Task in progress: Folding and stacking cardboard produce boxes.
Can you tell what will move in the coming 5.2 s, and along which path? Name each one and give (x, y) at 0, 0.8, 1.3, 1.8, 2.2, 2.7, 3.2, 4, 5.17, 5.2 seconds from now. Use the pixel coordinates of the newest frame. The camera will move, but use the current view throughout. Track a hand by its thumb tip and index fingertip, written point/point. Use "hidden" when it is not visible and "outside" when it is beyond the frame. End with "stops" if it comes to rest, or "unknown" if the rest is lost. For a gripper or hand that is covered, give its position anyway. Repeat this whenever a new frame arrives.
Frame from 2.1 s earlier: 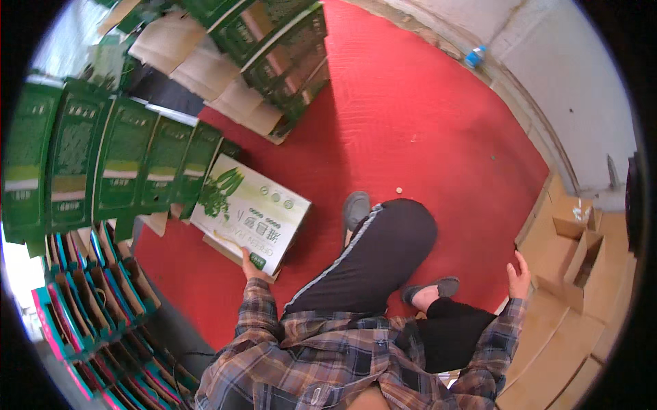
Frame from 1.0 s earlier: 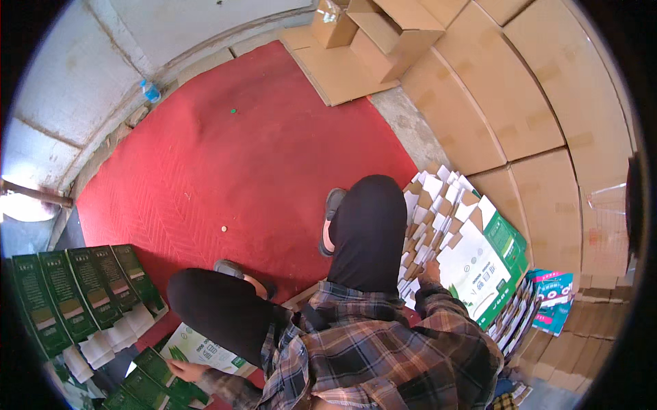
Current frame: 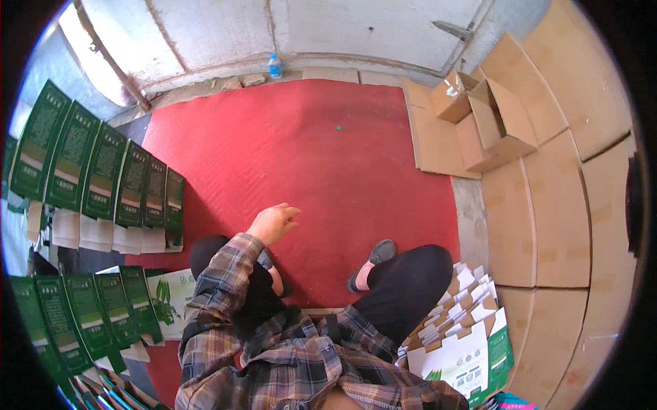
green and white radish box: (462, 364) (498, 251) (308, 203) (313, 186) (311, 187) (325, 197) (312, 197) (293, 183) (292, 193) (290, 194)
left hand: (296, 221)/(297, 209) (293, 209)/(294, 191) (201, 177)/(210, 161) (234, 182)/(235, 174) (221, 184)/(231, 180) (263, 201)/(266, 195) (250, 192)/(252, 187) (223, 178)/(220, 147) (201, 195)/(190, 177) (195, 196)/(184, 177)
right hand: (429, 344)/(424, 350) (488, 298)/(482, 295) (462, 216)/(447, 211) (447, 168)/(444, 167) (435, 159)/(431, 157) (409, 165)/(442, 157) (406, 177)/(427, 149) (392, 204)/(392, 176) (360, 202)/(359, 189) (360, 202)/(358, 189)

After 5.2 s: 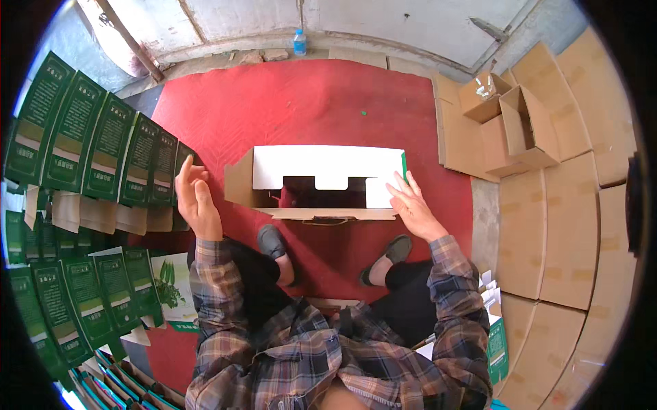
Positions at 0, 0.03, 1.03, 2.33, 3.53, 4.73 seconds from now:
green and white radish box: (323, 184) (321, 185) (327, 181) (334, 185) (332, 202) (335, 201)
left hand: (219, 180)/(206, 158) (213, 181)/(199, 157) (296, 207)/(293, 176) (243, 166)/(261, 168) (276, 203)/(270, 183) (298, 225)/(300, 194)
right hand: (389, 198)/(387, 183) (389, 198)/(387, 183) (374, 208)/(374, 178) (416, 188)/(406, 188) (397, 204)/(395, 194) (377, 229)/(377, 196)

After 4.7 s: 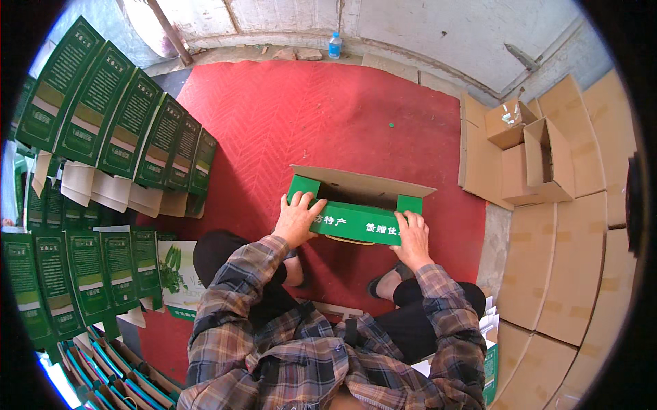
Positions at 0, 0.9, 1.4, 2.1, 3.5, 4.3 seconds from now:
green and white radish box: (357, 210) (355, 206) (357, 202) (172, 131) (189, 278) (168, 283)
green and white radish box: (490, 359) hidden hidden hidden hidden (460, 380)
left hand: (316, 229)/(324, 199) (329, 237)/(339, 201) (337, 225)/(343, 194) (198, 227)/(171, 195) (184, 308)/(192, 300) (306, 200)/(315, 184)
right hand: (394, 243)/(399, 211) (397, 244)/(399, 207) (439, 204)/(449, 179) (480, 179)/(482, 169) (474, 200)/(476, 188) (420, 340)/(419, 342)

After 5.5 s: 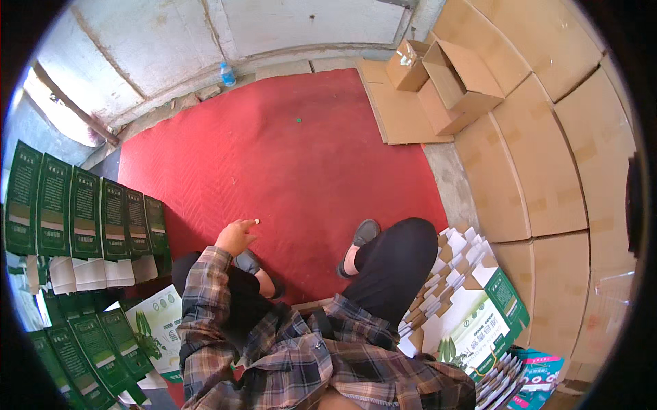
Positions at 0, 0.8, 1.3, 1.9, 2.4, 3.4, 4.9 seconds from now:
green and white radish box: (477, 320) (485, 223) (291, 203) (279, 199) (282, 187) (276, 189) (271, 194)
left hand: (253, 236)/(255, 219) (253, 232)/(252, 214) (179, 201)/(171, 183) (193, 207)/(193, 203) (203, 208)/(202, 195) (220, 205)/(215, 182) (238, 215)/(242, 200)
right hand: (432, 332)/(425, 332) (486, 278)/(476, 276) (421, 197)/(401, 194) (372, 142)/(386, 143) (366, 157)/(383, 134) (353, 157)/(348, 134) (327, 175)/(321, 151)

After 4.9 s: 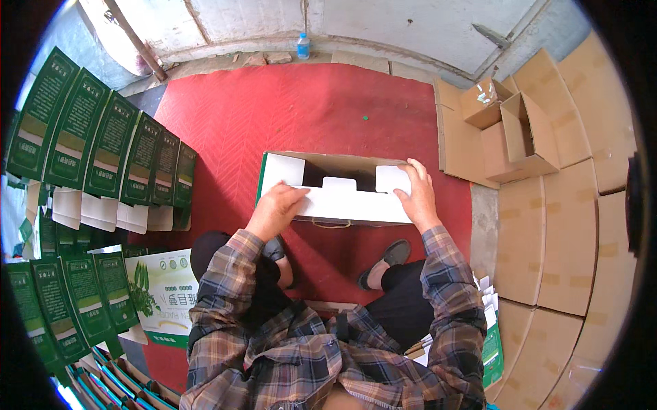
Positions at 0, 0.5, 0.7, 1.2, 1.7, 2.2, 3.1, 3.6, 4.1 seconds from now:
green and white radish box: (339, 190) (339, 192) (337, 193) (338, 201) (339, 226) (351, 189) (345, 195) (347, 196) (343, 203)
left hand: (297, 201)/(307, 186) (293, 185)/(277, 149) (292, 187)/(277, 149) (290, 182)/(275, 162) (272, 194)/(275, 193) (268, 186)/(277, 189) (290, 202)/(278, 171) (292, 214)/(280, 176) (301, 219)/(287, 184)
right hand: (397, 189)/(401, 164) (400, 191)/(402, 168) (385, 195)/(400, 166) (390, 188)/(405, 171) (408, 199)/(394, 207) (416, 202)/(413, 198) (413, 209)/(415, 189) (408, 209)/(411, 198) (389, 202)/(395, 188)

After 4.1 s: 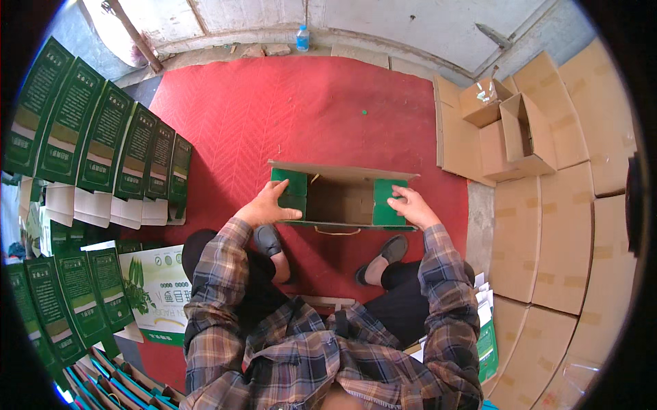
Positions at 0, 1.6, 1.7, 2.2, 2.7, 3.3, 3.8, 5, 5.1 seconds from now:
green and white radish box: (342, 198) (338, 189) (340, 188) (336, 185) (218, 89) (103, 295) (154, 307) (165, 320) (165, 320)
green and white radish box: (487, 346) (487, 346) (487, 346) hidden hidden hidden hidden (456, 356) (441, 350)
left hand: (299, 213)/(284, 178) (299, 211)/(301, 176) (305, 214)/(308, 176) (324, 213)/(328, 181) (274, 167)/(217, 142) (134, 350)/(132, 324) (160, 342)/(163, 324) (287, 204)/(296, 186) (274, 201)/(282, 185)
right hand: (388, 198)/(393, 183) (382, 217)/(383, 184) (382, 216)/(385, 183) (403, 206)/(404, 179) (450, 173)/(450, 162) (433, 174)/(432, 162) (432, 177)/(431, 166) (425, 312)/(425, 313) (393, 331)/(394, 333)

